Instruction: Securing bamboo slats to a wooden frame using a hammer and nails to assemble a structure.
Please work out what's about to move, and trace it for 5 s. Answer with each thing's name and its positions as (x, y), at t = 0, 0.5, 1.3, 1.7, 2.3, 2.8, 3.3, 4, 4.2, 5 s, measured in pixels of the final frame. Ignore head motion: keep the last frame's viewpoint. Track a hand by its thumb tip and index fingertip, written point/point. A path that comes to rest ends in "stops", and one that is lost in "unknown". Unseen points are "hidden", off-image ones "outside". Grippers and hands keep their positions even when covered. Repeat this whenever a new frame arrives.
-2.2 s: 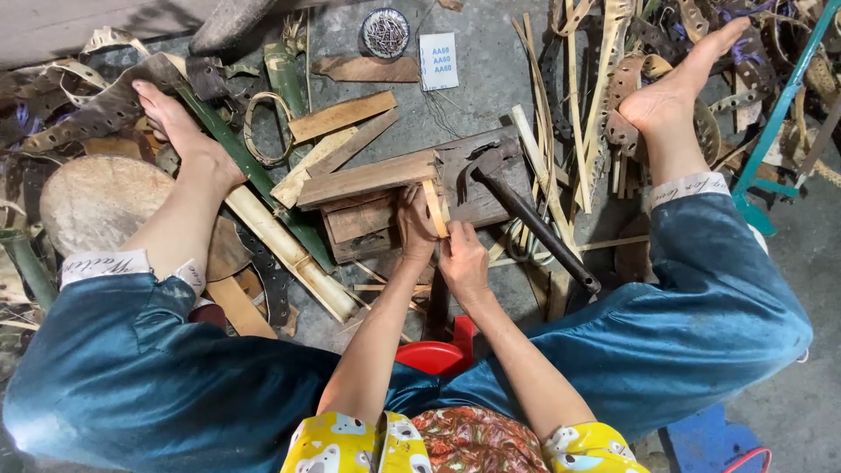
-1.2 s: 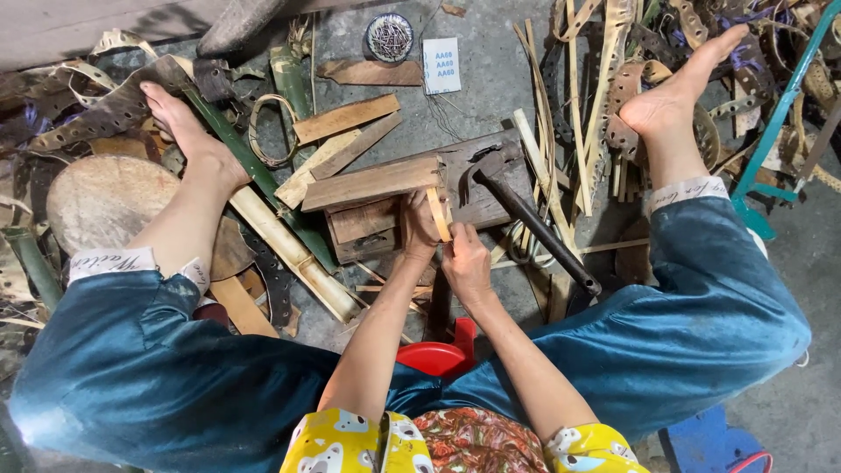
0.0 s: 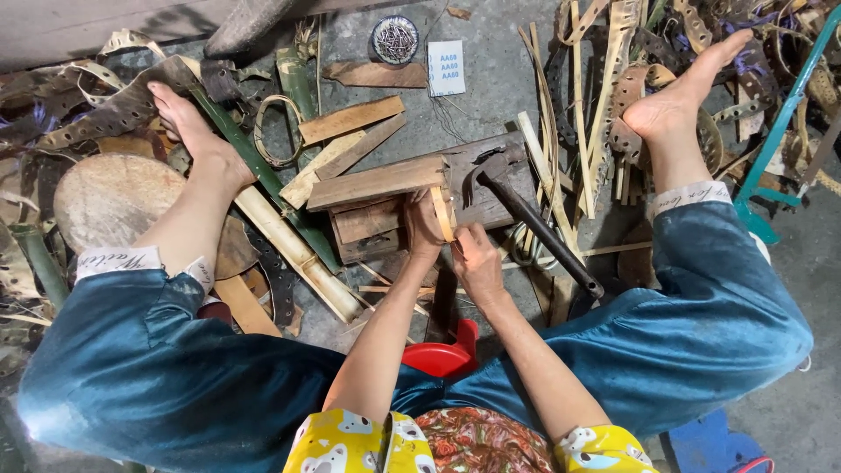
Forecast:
claw hammer with dark handle: (528, 219) (525, 216) (489, 218) (488, 214) (483, 218) (482, 216) (485, 218) (483, 219) (487, 229) (492, 224)
left hand: (457, 203)/(450, 202) (457, 194)/(441, 193) (452, 196)/(446, 206) (442, 200)/(442, 208) (441, 195)/(440, 206) (440, 196)/(441, 203) (441, 196)/(438, 206) (444, 201)/(442, 207) (446, 203)/(444, 208) (448, 194)/(444, 191)
right hand: (453, 238)/(453, 239) (489, 204)/(487, 198) (477, 224)/(483, 252) (480, 213)/(478, 244) (471, 212)/(475, 241) (470, 216)/(472, 241) (476, 204)/(472, 246) (478, 210)/(474, 242) (462, 217)/(472, 221) (472, 209)/(478, 224)

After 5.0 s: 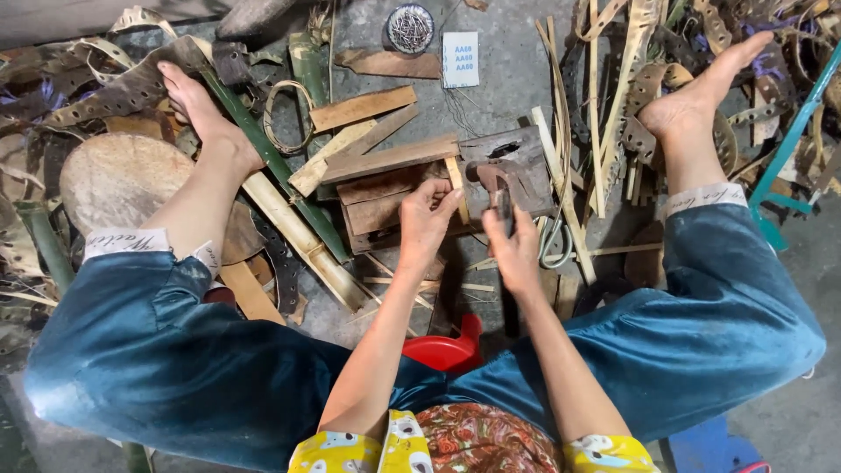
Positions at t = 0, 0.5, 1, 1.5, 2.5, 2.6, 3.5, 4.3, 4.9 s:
claw hammer with dark handle: (505, 226) (525, 214) (518, 221) (509, 220) (508, 214) (521, 205) (522, 205) (539, 210) (536, 206)
left hand: (461, 193)/(458, 189) (457, 199)/(453, 195) (457, 200)/(454, 196) (458, 200)/(453, 196) (458, 198)/(452, 196) (456, 199)/(450, 197) (459, 198)/(453, 196) (469, 205)/(464, 201) (466, 216)/(462, 211)
right hand: (485, 210)/(491, 225) (516, 205)/(501, 236) (509, 216)/(493, 216) (494, 215)/(493, 224) (506, 204)/(503, 228) (511, 202)/(503, 230) (502, 212)/(506, 206) (512, 182)/(529, 191) (461, 224)/(475, 211)

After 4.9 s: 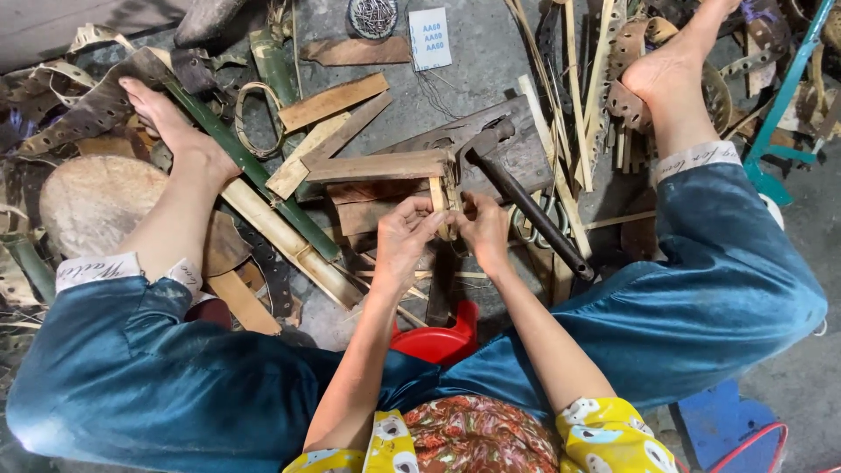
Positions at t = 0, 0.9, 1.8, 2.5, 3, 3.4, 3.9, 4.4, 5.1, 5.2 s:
claw hammer with dark handle: (518, 197) (518, 197) (518, 197) (518, 197) (518, 197) (520, 185) (539, 183) (489, 214) (491, 211) (501, 209)
wooden slat frame with bamboo hoop: (385, 192) (375, 202) (407, 188) (385, 186) (387, 188) (382, 185) stops
left hand: (447, 211)/(443, 205) (342, 212)/(319, 187) (368, 199)/(337, 174) (357, 210)/(330, 188) (462, 229)/(458, 223) (455, 224)/(447, 228) stops
right hand: (448, 216)/(462, 202) (436, 220)/(447, 201) (461, 188)/(472, 176) (449, 200)/(461, 179) (450, 198)/(462, 178) (507, 183)/(531, 168) (528, 185)/(528, 213) (496, 208)/(495, 238) (490, 209)/(499, 215) (503, 206)/(499, 209)

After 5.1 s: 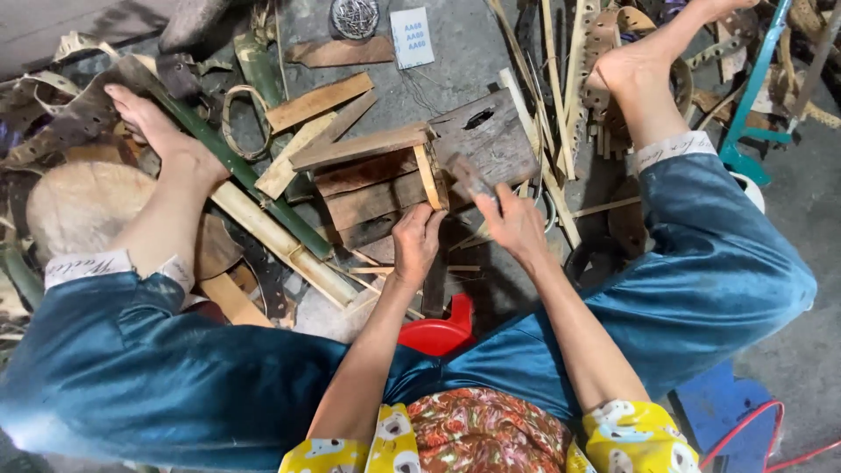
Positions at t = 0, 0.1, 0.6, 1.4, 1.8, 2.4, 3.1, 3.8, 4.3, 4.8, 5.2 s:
claw hammer with dark handle: (484, 194) (494, 191) (496, 182) (506, 175) (506, 175) (506, 175) (506, 175) (516, 169) (529, 156) (513, 155) (518, 166)
wooden slat frame with bamboo hoop: (369, 179) (369, 174) (372, 174) (374, 173) (370, 174) (384, 174) (378, 171) (398, 167) (401, 176) (391, 185) (388, 186)
left hand: (446, 208)/(441, 213) (442, 209)/(440, 212) (445, 210)/(441, 212) (450, 212)/(445, 215) (346, 201)/(316, 182) (338, 190)/(328, 186) (347, 196)/(319, 134) (343, 182)/(359, 142) (349, 178)/(369, 150) (340, 176)/(357, 162) (341, 178)/(350, 167)
right hand: (483, 193)/(492, 200) (496, 187)/(492, 193) (496, 179)/(501, 210) (436, 152)/(430, 157) (430, 157)/(422, 159) (437, 156)/(428, 157) (431, 164)/(423, 162) (489, 158)/(505, 155) (514, 142)/(532, 142) (494, 142)/(506, 138) (443, 176)/(453, 152)

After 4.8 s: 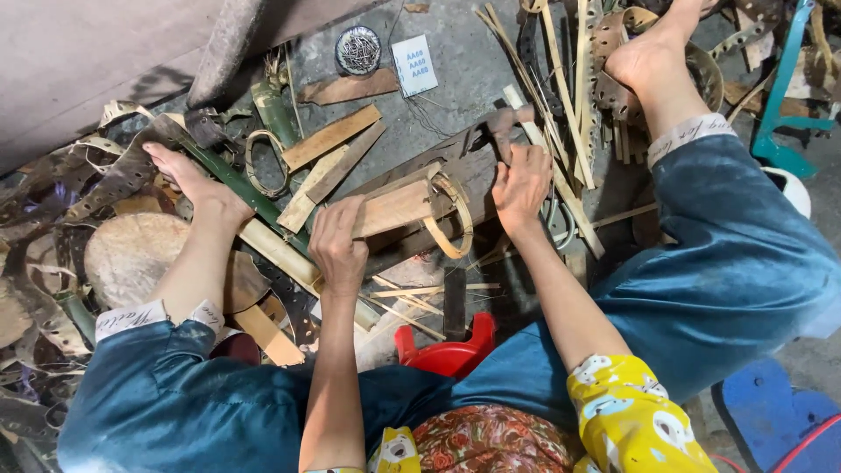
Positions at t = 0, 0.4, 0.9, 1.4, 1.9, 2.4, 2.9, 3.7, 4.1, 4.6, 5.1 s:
wooden slat frame with bamboo hoop: (398, 215) (396, 216) (396, 217) (398, 212) (394, 215) (393, 217) (383, 208) (393, 216) (386, 209) (386, 197) (406, 173)
left hand: (350, 212)/(364, 197) (350, 215)/(358, 203) (353, 212)/(366, 197) (347, 222)/(355, 191) (345, 213)/(362, 191) (353, 216)/(364, 191) (363, 210)/(372, 182) (384, 215)/(391, 187) (377, 201)/(383, 179) (352, 186)/(360, 166) (348, 190)/(335, 183)
right hand: (498, 160)/(509, 155) (448, 200)/(457, 176) (453, 200)/(449, 181) (448, 198)/(447, 182) (460, 186)/(459, 199) (460, 187)/(460, 198) (445, 197)/(446, 191) (451, 180)/(449, 190) (447, 193)/(447, 179) (463, 174)/(449, 162) (435, 229)/(434, 184)

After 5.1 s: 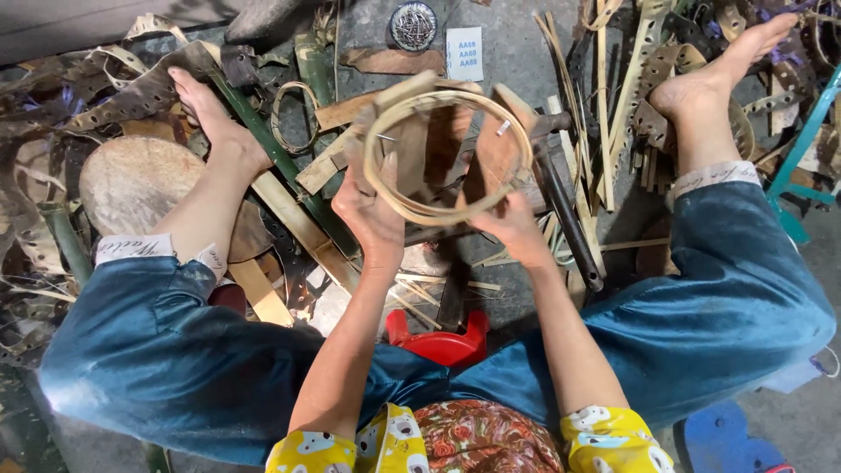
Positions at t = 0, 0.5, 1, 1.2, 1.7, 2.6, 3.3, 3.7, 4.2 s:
claw hammer with dark handle: (556, 192) (556, 192) (556, 192) (556, 192) (556, 192) (556, 192) (556, 192) (555, 192) (538, 177)
wooden slat frame with bamboo hoop: (444, 158) (405, 182) (406, 191) (409, 187) (421, 189) (432, 196) stops
left hand: (391, 161)/(378, 151) (392, 205)/(379, 210) (404, 202)/(386, 230) (412, 213)/(395, 226) (427, 226)/(413, 227) (451, 229)/(440, 234) (456, 238)/(447, 242) (294, 224)/(294, 224) (272, 122)/(258, 107)
right hand: (463, 219)/(471, 174) (469, 199)/(475, 202) (455, 179)/(463, 177) (460, 176)/(463, 173) (472, 170)/(486, 168) (469, 172)/(478, 168) (487, 157)/(486, 110) (542, 173)/(559, 157) (524, 173)/(545, 169)

